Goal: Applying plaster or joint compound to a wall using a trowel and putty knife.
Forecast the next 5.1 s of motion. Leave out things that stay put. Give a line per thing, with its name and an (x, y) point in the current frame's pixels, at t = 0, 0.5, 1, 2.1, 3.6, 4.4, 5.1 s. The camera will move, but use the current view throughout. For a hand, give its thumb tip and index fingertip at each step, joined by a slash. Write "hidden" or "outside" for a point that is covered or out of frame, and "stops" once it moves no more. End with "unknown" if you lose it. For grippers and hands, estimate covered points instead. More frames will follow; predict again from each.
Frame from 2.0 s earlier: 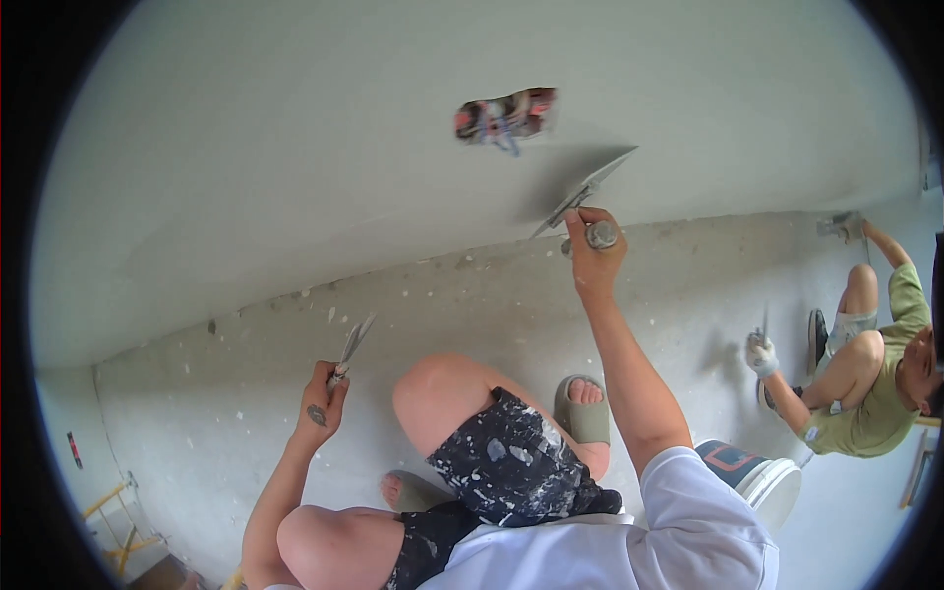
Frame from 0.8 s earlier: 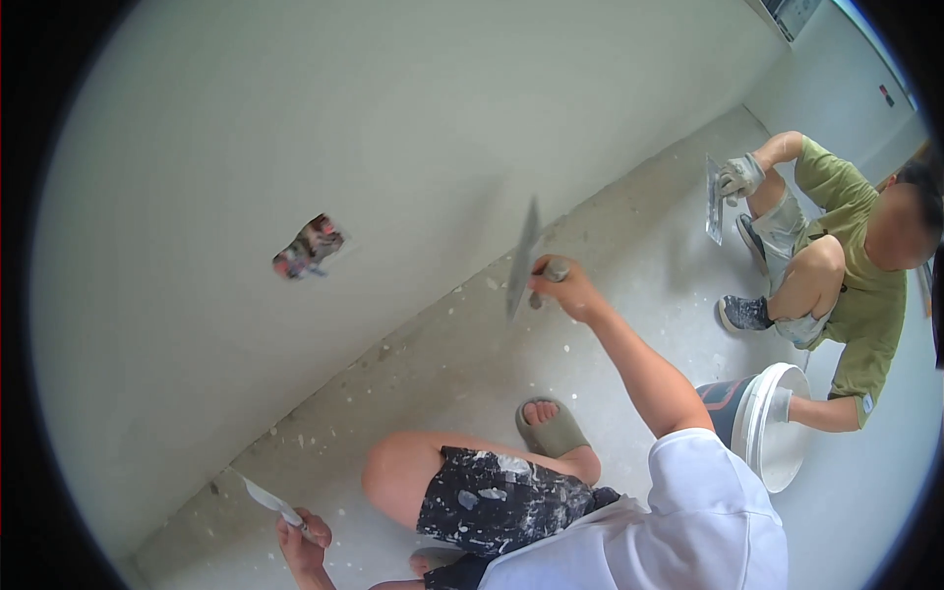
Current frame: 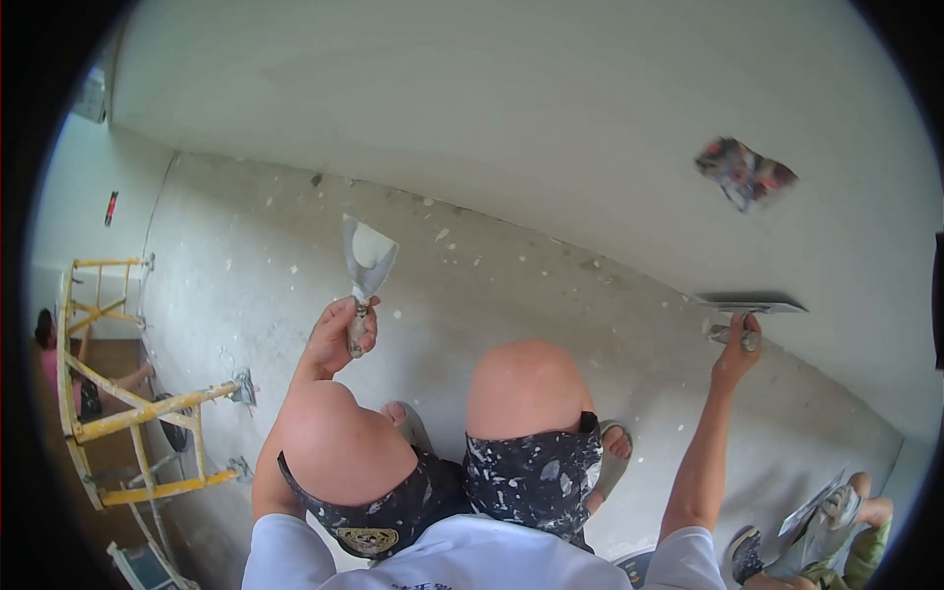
rectangular steel plastering trowel: (749, 308) (589, 190) (356, 119) (463, 400) (240, 133) (498, 376) (710, 199)
wide metal putty knife: (366, 268) (302, 365) (291, 406) (389, 370) (286, 402) (420, 305) (388, 330)
left hand: (351, 300)/(376, 301) (294, 406)/(322, 405) (287, 440)/(306, 443) (340, 366)/(319, 348) (306, 429)/(310, 422) (361, 360)/(354, 328) (374, 360)/(367, 345)
right hand: (739, 318)/(748, 314) (554, 215)/(593, 207) (348, 146)/(372, 130) (443, 357)/(413, 368) (251, 144)/(275, 134) (494, 349)/(490, 313) (662, 238)/(673, 226)

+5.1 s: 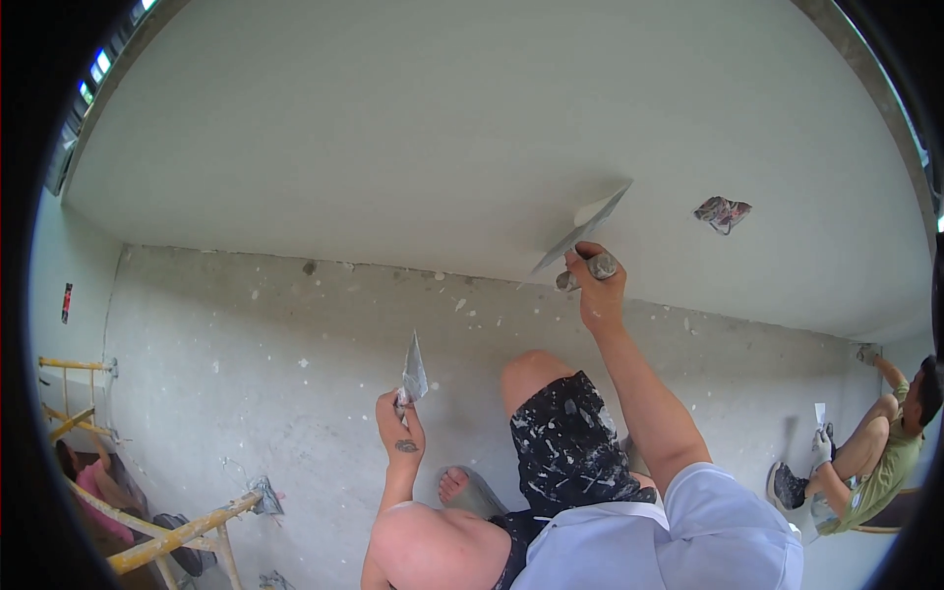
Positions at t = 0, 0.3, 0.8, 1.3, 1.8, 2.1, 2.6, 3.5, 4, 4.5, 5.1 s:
rectangular steel plastering trowel: (584, 230) (485, 204) (290, 167) (442, 279) (592, 289) (638, 269) (687, 245) (739, 331) (721, 305) (735, 228) (810, 267)
wide metal putty knife: (411, 376) (396, 407) (347, 454) (393, 382) (405, 368) (417, 370) (431, 369) (547, 326) (560, 332) (557, 332) (577, 338)
left hand: (407, 402)/(398, 392) (397, 433)/(388, 426) (365, 473)/(359, 472) (376, 415)/(389, 420) (401, 403)/(431, 390) (415, 403)/(442, 391) (425, 402)/(452, 392) (506, 354)/(512, 366) (526, 357)/(528, 369) (526, 359)/(526, 367) (534, 362)/(540, 367)
right hand: (567, 256)/(570, 249) (474, 230)/(488, 228) (279, 199)/(305, 191) (422, 284)/(426, 274) (602, 311)/(612, 305) (663, 293)/(671, 284) (708, 272)/(707, 258) (710, 310)/(707, 303) (722, 339)/(699, 353) (709, 244)/(696, 257) (793, 279)/(778, 276)

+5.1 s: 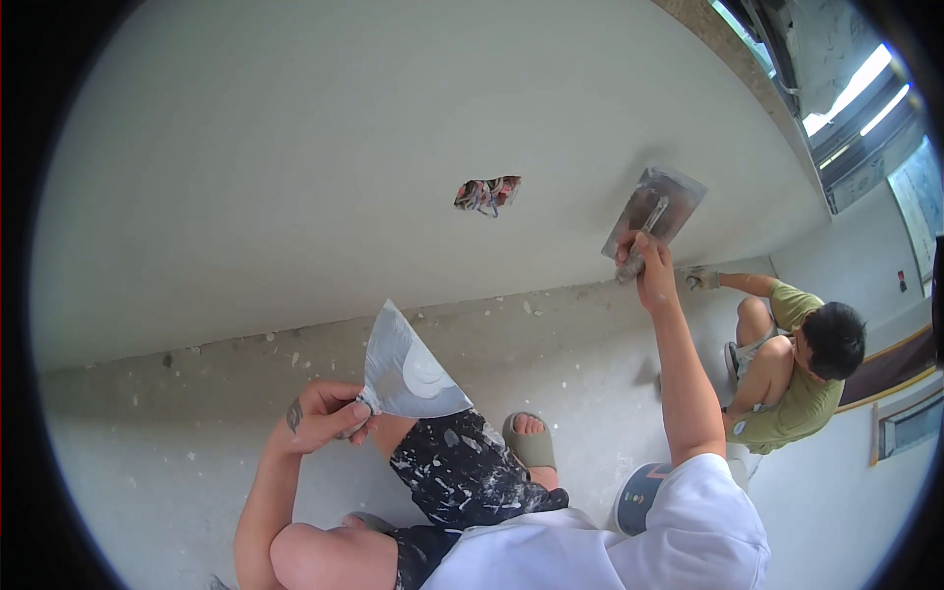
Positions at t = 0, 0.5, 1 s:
rectangular steel plastering trowel: (655, 217) (550, 167) (605, 106)
right hand: (637, 235)/(620, 237) (535, 228)/(557, 224) (582, 184)/(587, 155)

